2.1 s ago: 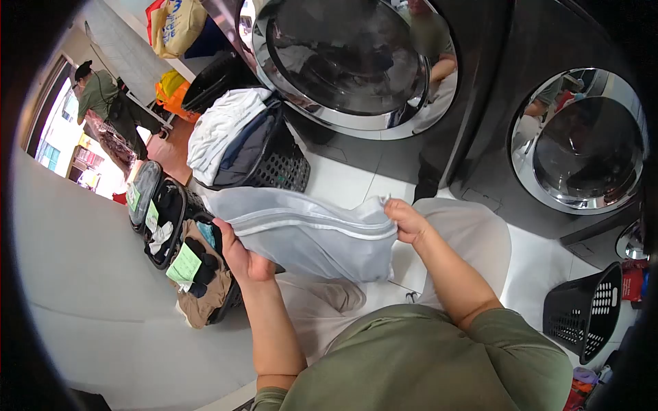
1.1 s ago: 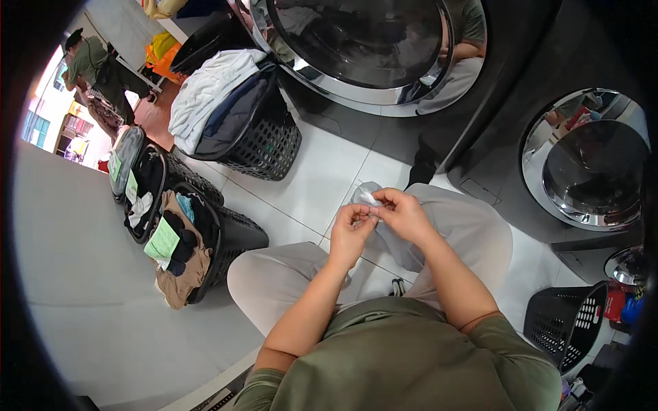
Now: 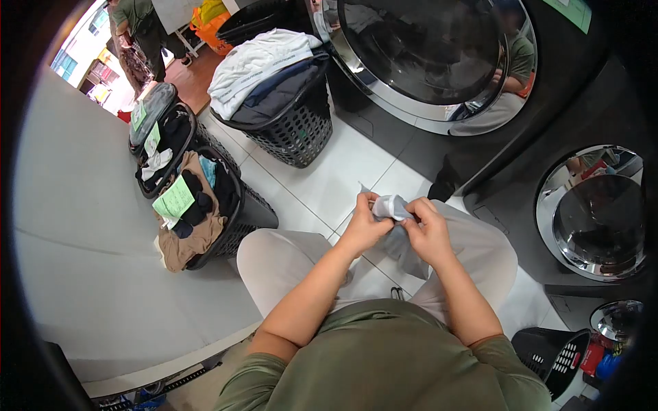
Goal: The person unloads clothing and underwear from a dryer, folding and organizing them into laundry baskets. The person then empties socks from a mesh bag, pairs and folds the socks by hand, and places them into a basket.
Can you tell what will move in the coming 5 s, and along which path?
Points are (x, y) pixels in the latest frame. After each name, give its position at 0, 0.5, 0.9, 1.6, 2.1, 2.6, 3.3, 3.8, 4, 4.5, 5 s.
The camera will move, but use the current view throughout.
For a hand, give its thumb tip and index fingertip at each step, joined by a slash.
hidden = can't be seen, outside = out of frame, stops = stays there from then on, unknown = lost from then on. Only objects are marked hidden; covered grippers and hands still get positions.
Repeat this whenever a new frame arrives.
white mesh laundry bag: (397, 232) (404, 219) (425, 210) (379, 224) (375, 213) (371, 209) (351, 204) (351, 190) (382, 170) (514, 201) hidden
gray Puma sock: hidden hidden hidden hidden hidden hidden hidden hidden hidden (339, 208) (334, 190)
left hand: (389, 217)/(379, 202) (391, 222)/(389, 198) (334, 208)/(331, 207) (371, 261)/(360, 248) (367, 219)/(364, 223) (336, 193)/(333, 189) (286, 163)/(290, 160) (259, 156)/(268, 154) (288, 142)/(298, 129) (285, 150)/(293, 148) (269, 150)/(273, 150)
right hand: (405, 222)/(407, 212) (424, 205)/(427, 199) (495, 193)/(497, 186) (405, 241)/(410, 236) (397, 245)/(403, 228) (407, 223)/(410, 213) (404, 173)/(410, 171) (419, 127)/(424, 129) (494, 121)/(479, 92) (538, 237)/(538, 230) (351, 190)/(351, 182)

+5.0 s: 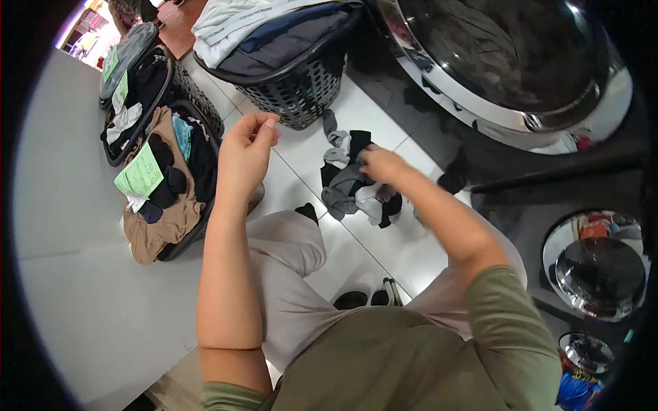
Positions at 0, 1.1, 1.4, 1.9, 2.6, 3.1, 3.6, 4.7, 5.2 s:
gray Puma sock: (347, 177) (341, 181) (342, 193) (257, 130) (306, 189) (323, 165) (348, 255) stops
gray Puma sock: (337, 200) hidden hidden (330, 197) (372, 193) (337, 196) (358, 249) stops
plain gray sock: hidden hidden hidden (376, 180) (376, 180) (376, 180) (376, 180) (306, 161) (317, 184)
dark navy sock: hidden hidden hidden hidden hidden hidden (396, 201) (388, 192) (376, 178)
left hand: (272, 121)/(276, 120) (309, 163)/(294, 176) (318, 197)/(310, 177) (242, 111)/(251, 115) (311, 143)/(313, 170) (326, 150)/(338, 163) (298, 143)/(300, 142) (296, 132)/(303, 131) (389, 203)/(384, 171)
right hand: (363, 173)/(363, 163) (383, 156)/(378, 166) (380, 167)/(373, 178) (330, 206)/(335, 192) (373, 175)/(357, 183) (345, 209)/(346, 168) (356, 226)/(359, 212) (389, 203)/(404, 194) (373, 143)/(366, 128)

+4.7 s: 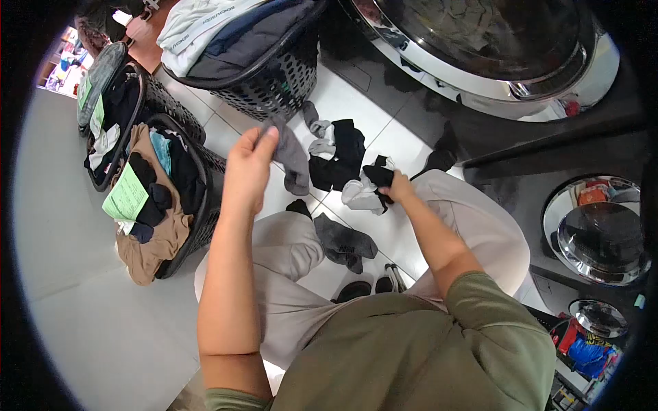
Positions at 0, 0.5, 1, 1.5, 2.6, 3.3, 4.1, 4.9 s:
plain gray sock: (290, 156) (305, 181) (319, 203) stops
dark navy sock: (378, 177) (360, 165) (339, 124) (244, 166) (336, 229) (347, 238) stops
dark navy sock: (349, 142) (349, 142) (349, 142) (349, 142) (388, 147) (322, 162) (256, 127) (286, 151)
white ankle sock: (322, 148) (322, 148) (321, 143) (320, 139) (415, 79) (357, 112) (362, 189) (362, 189)
black crew sock: hidden hidden hidden hidden hidden hidden (344, 159) (361, 137)
black crew sock: hidden hidden hidden hidden hidden hidden (360, 172) (353, 186)
left hand: (272, 130)/(279, 128) (377, 191)/(368, 158) (278, 129)/(278, 154) (223, 109)/(233, 117) (350, 178)/(346, 173) (328, 168)/(319, 163) (236, 124)/(222, 105) (257, 136)/(266, 116)
right hand: (380, 188)/(395, 177) (350, 130)/(342, 115) (421, 83)/(408, 103) (328, 165)/(320, 143) (431, 79)/(418, 79) (361, 119)/(362, 124) (357, 164)/(357, 160) (369, 159)/(374, 156)

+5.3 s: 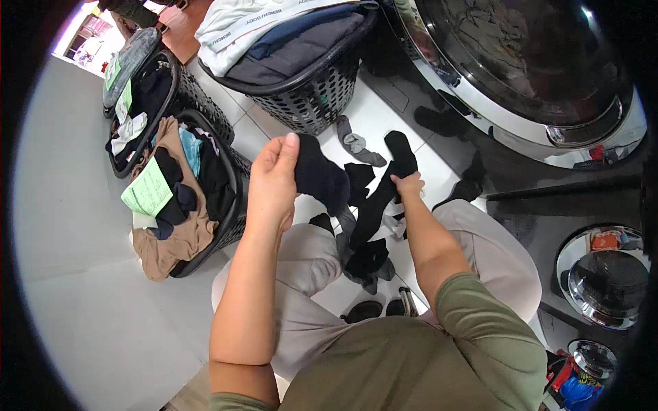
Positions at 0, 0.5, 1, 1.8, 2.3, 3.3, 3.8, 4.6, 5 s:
dark navy sock: (367, 258) (367, 258) (367, 258) (367, 258) (367, 258) (367, 258) (393, 226) (361, 184) (367, 189)
dark navy sock: (322, 177) (315, 147) (317, 178) (298, 159) (295, 154) (295, 187) (318, 189) (353, 181) (360, 181)
black crew sock: (374, 206) (380, 189) (403, 157) (411, 205) (401, 221) (395, 235) stops
left hand: (295, 139)/(305, 142) (295, 140)/(298, 138) (266, 143)/(287, 143) (249, 127)/(241, 119) (269, 137)/(277, 125) (275, 155)/(276, 132) (298, 158)/(313, 143) (352, 168)/(348, 179) (334, 155)/(346, 164)
right hand: (393, 177)/(416, 173) (410, 165)/(406, 162) (440, 136)/(434, 127) (358, 206)/(365, 196) (396, 184)/(397, 181) (385, 238)/(379, 225) (406, 177)/(399, 194) (360, 197)/(362, 185) (384, 164)/(363, 169)

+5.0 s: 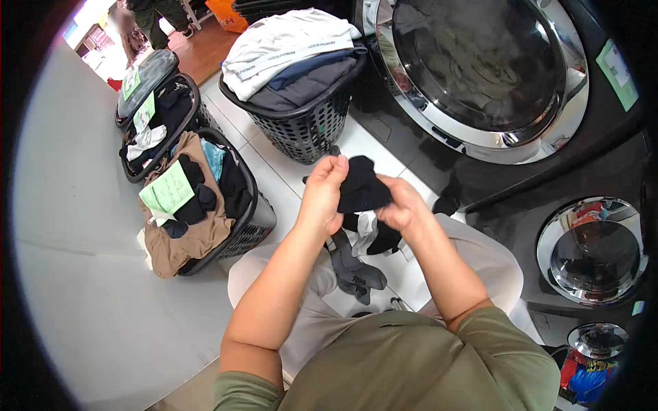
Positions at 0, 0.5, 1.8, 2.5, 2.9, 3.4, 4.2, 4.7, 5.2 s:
dark navy sock: (362, 187) (375, 183) hidden hidden (284, 32) stops
dark navy sock: (355, 185) (365, 180) hidden hidden (280, 29) stops
black crew sock: hidden hidden (386, 194) (325, 161) (325, 170) (347, 170) (362, 177) (245, 5) (274, 46)
black crew sock: (385, 238) (385, 238) (385, 238) (389, 234) (391, 198) (354, 169) (365, 180) (242, 6) (278, 48)
left hand: (340, 156)/(347, 164) (329, 153)/(329, 158) (338, 163)/(330, 159) (339, 157)/(320, 149) (335, 167)/(325, 160) (348, 168)/(348, 167) (330, 160)/(333, 162) (305, 148)/(309, 147) (275, 23)/(264, 9)
right hand: (374, 168)/(358, 173) (387, 189)/(382, 183) (390, 209)/(385, 205) (404, 214)/(411, 219) (408, 177)/(406, 173) (351, 178)/(355, 165) (359, 188)/(369, 192) outside (281, 74)/(280, 50)

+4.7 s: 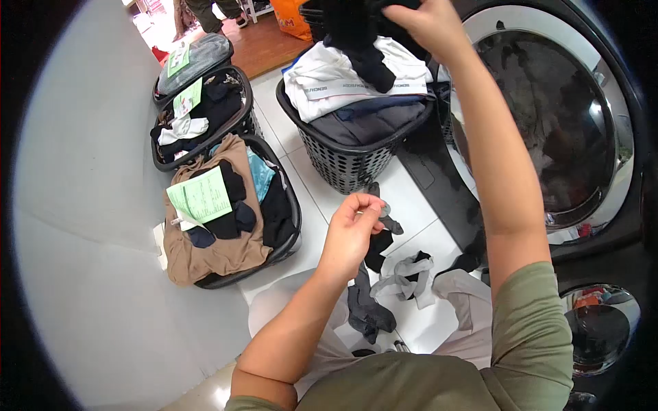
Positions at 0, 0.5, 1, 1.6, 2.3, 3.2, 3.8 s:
black crew sock: (350, 21) (351, 70) (353, 86) stops
black crew sock: (356, 25) (355, 75) (360, 94) stops
black ankle sock: (378, 249) (378, 249) (378, 249) (370, 266) (379, 238) (391, 224) (394, 243)
black ankle sock: (417, 265) (417, 265) (417, 265) (419, 264) (422, 262) (449, 236) (402, 249)
left hand: (377, 205)/(380, 203) (358, 46)/(349, 26) (346, 62)/(345, 50) (406, 258)/(403, 239) (403, 220)/(404, 223) (392, 217)/(402, 217) (388, 220)/(392, 219)
right hand: (388, 9)/outside (351, 103)/(354, 75) (409, 144)/(414, 133) (404, 256)/(395, 255) (426, 259)/(430, 254) (464, 216)/(455, 218) (418, 234)/(403, 233)

